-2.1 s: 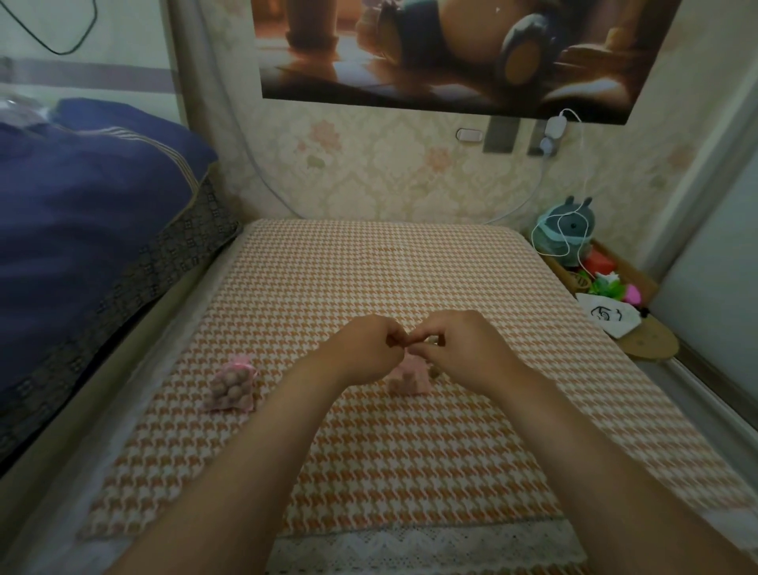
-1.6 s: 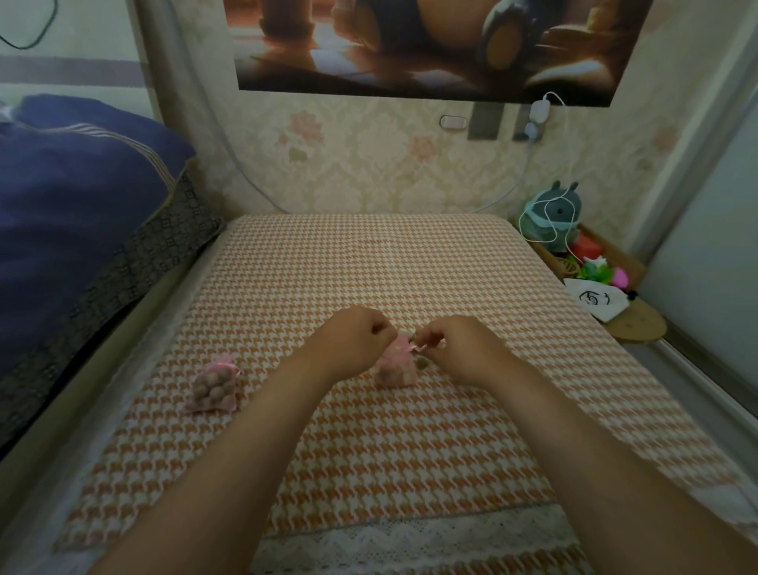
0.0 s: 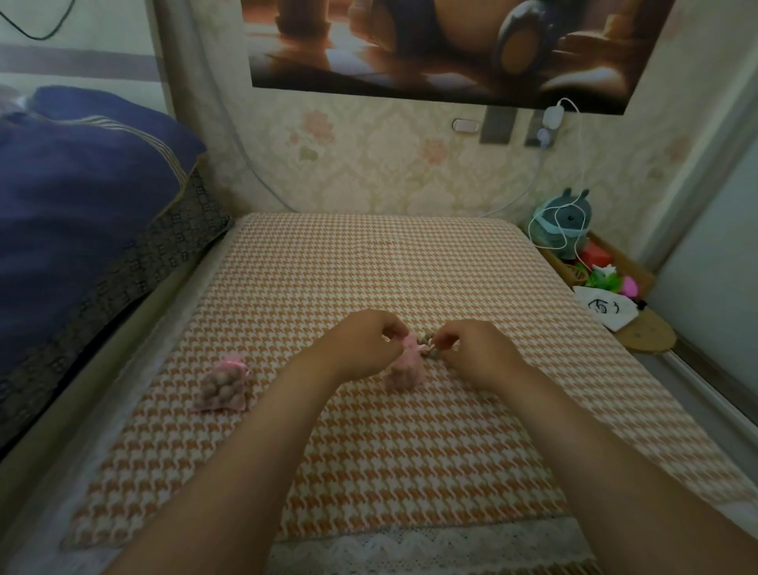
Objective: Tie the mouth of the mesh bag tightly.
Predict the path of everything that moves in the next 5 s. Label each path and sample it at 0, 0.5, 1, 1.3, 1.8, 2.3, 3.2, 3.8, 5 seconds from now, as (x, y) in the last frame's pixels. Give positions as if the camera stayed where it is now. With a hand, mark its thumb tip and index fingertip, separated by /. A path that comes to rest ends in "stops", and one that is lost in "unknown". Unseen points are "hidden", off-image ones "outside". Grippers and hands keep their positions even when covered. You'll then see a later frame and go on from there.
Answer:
pink mesh drawstring bag: (405, 365) (407, 366) (406, 367) (406, 372) (406, 364) (430, 362) (435, 368) stops
left hand: (401, 336)/(408, 330) (402, 341)/(409, 332) (399, 342)/(407, 333) (401, 341)/(410, 338) (394, 322)/(398, 322) (399, 344)/(418, 332) (439, 332)/(438, 328) (421, 350)/(430, 349) (440, 328)/(438, 339)
right hand: (438, 347)/(432, 344) (429, 353)/(431, 351) (422, 312)/(423, 309) (398, 338)/(400, 331) (426, 335)/(437, 354) (443, 335)/(445, 348) (446, 337)/(449, 355) (449, 336)/(457, 350) (452, 334)/(447, 346)

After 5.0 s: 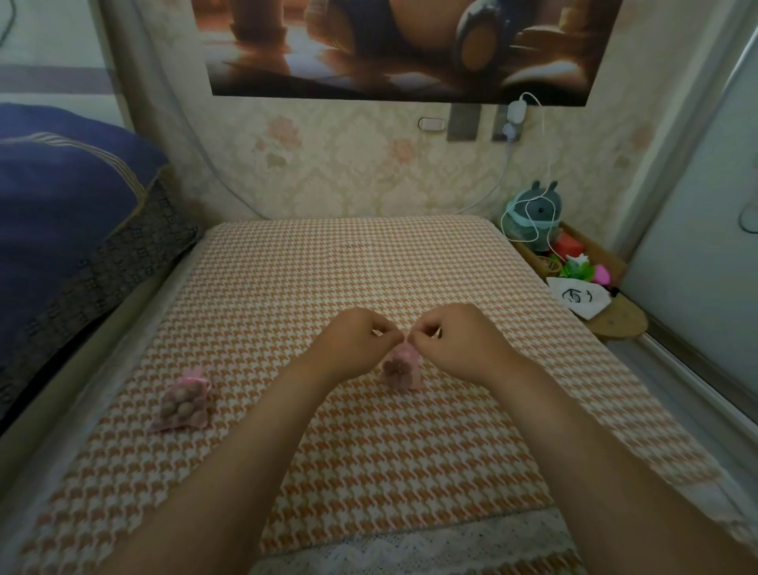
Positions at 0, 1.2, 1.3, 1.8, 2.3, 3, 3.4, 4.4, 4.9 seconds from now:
pink mesh drawstring bag: (402, 368) (371, 363) (369, 362) stops
left hand: (402, 329)/(402, 339) (360, 335)/(374, 337) (359, 331)/(373, 334) (354, 336)/(370, 340) (357, 329)/(371, 333) (360, 335)/(374, 336) (354, 334)/(370, 338) (355, 333)/(371, 334) (351, 334)/(368, 343)
right hand: (414, 334)/(410, 347) (409, 331)/(402, 321) (397, 318)/(394, 308) (359, 335)/(353, 327) (404, 338)/(395, 337) (399, 333)/(398, 330) (360, 337)/(358, 331) (387, 348)/(385, 342) (357, 335)/(353, 328)

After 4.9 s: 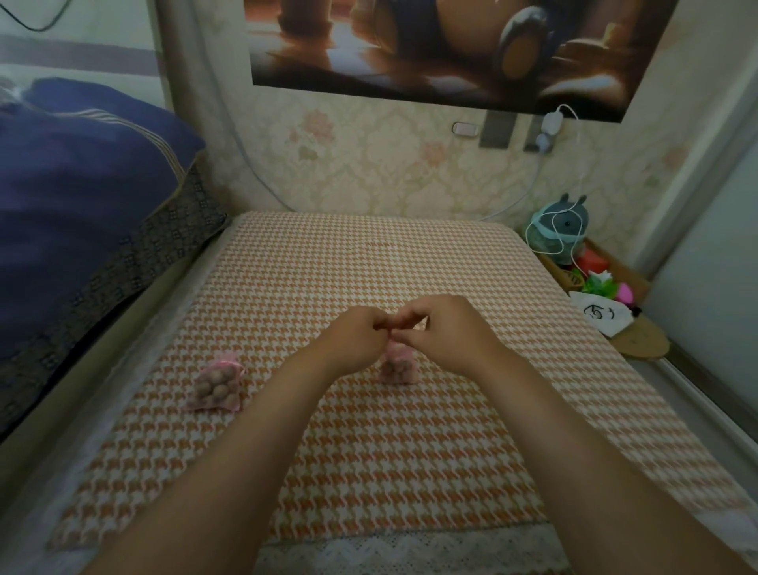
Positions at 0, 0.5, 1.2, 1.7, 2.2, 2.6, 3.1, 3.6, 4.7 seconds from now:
pink mesh drawstring bag: (398, 363) (399, 366) (438, 356) (439, 355) (440, 358) (437, 356) (434, 353) (362, 362) (316, 406)
left hand: (386, 331)/(403, 341) (394, 332)/(398, 343) (413, 349)/(423, 338) (427, 316)/(426, 312) (442, 318)/(446, 323) (418, 328)/(438, 319) (416, 342)/(423, 332) (370, 311)/(369, 305) (315, 395)/(310, 383)
right hand: (394, 332)/(389, 325) (412, 350)/(400, 351) (462, 345)/(449, 350) (455, 345)/(444, 349) (452, 348)/(440, 351) (460, 347)/(447, 348) (452, 343)/(439, 344) (375, 349)/(363, 352) (337, 381)/(321, 385)

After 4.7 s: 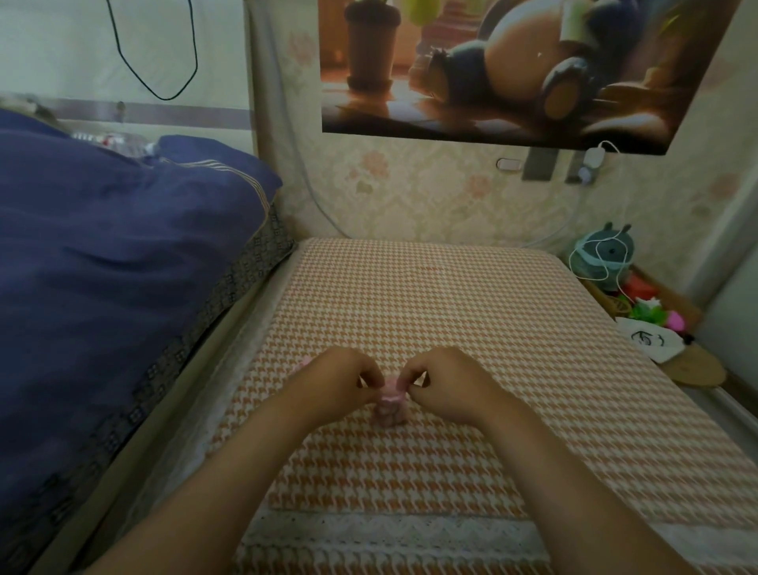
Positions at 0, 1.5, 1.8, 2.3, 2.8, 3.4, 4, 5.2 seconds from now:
pink mesh drawstring bag: (391, 403) (389, 402) (389, 400) (384, 398) (386, 390) (379, 391) (382, 425) (388, 435)
left hand: (392, 393)/(384, 384) (403, 411)/(399, 387) (399, 400)/(394, 387) (369, 387)/(367, 387) (338, 363)/(334, 383) (326, 363)/(327, 384) (368, 388)/(373, 406) (390, 390)/(397, 400)
right hand: (409, 383)/(395, 386) (397, 396)/(384, 389) (399, 392)/(392, 365) (408, 380)/(414, 393) (432, 378)/(432, 390) (431, 384)/(437, 398) (439, 428)/(446, 435) (379, 392)/(398, 408)

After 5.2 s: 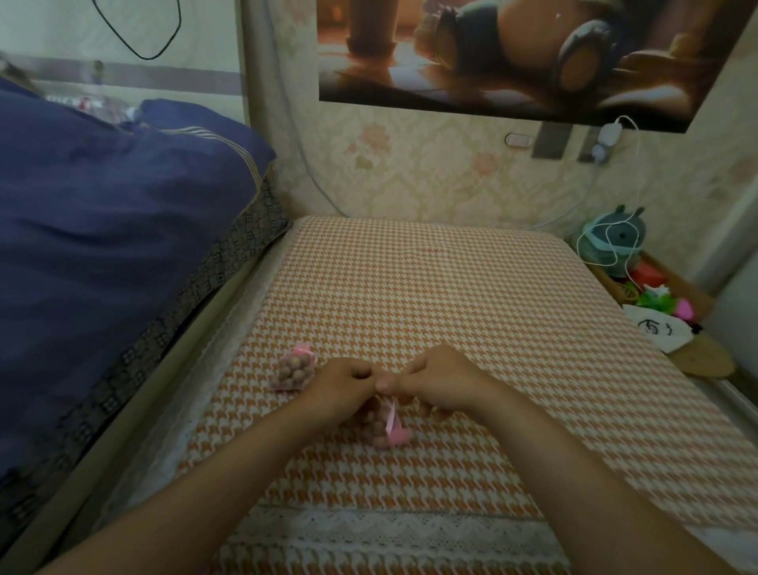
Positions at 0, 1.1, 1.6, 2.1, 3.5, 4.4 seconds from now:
pink mesh drawstring bag: (384, 427) (369, 384) (367, 394) (369, 389) (377, 399) (396, 406)
left hand: (387, 379)/(394, 390) (372, 384)/(358, 366) (369, 378)/(366, 377) (363, 365)/(368, 353) (381, 369)/(383, 366) (387, 375)/(393, 373)
right hand: (375, 382)/(395, 398) (390, 380)/(387, 389) (366, 376)/(367, 379) (373, 367)/(369, 374) (377, 374)/(373, 372) (387, 386)/(387, 392)

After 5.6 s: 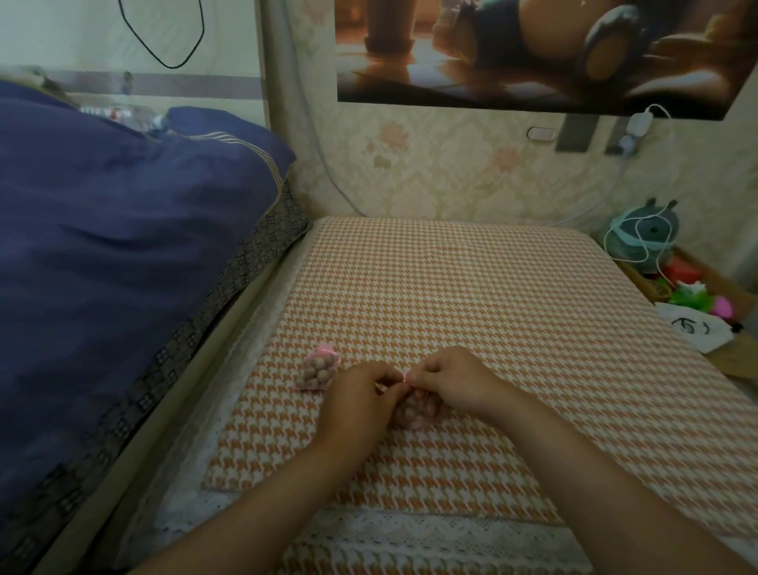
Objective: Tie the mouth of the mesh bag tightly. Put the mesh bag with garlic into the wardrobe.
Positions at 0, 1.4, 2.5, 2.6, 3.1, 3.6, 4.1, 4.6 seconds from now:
pink mesh drawstring bag: (418, 405) (411, 398) (468, 380) (475, 386) (479, 386) (447, 352) (616, 277) outside
pink mesh drawstring bag: (319, 369) (319, 369) (428, 385) (435, 385) (434, 383) (424, 338) (560, 219) outside
left hand: (409, 381)/(408, 385) (389, 387)/(391, 397) (432, 398)/(437, 365) (437, 394)/(443, 366) (435, 401)/(448, 364) (433, 359)/(436, 330) (561, 261)/(564, 234) outside
right hand: (409, 374)/(409, 392) (429, 382)/(430, 402) (446, 381)/(466, 339) (454, 387)/(473, 342) (462, 400)/(459, 345) (435, 360)/(427, 334) (602, 285)/(588, 269) outside

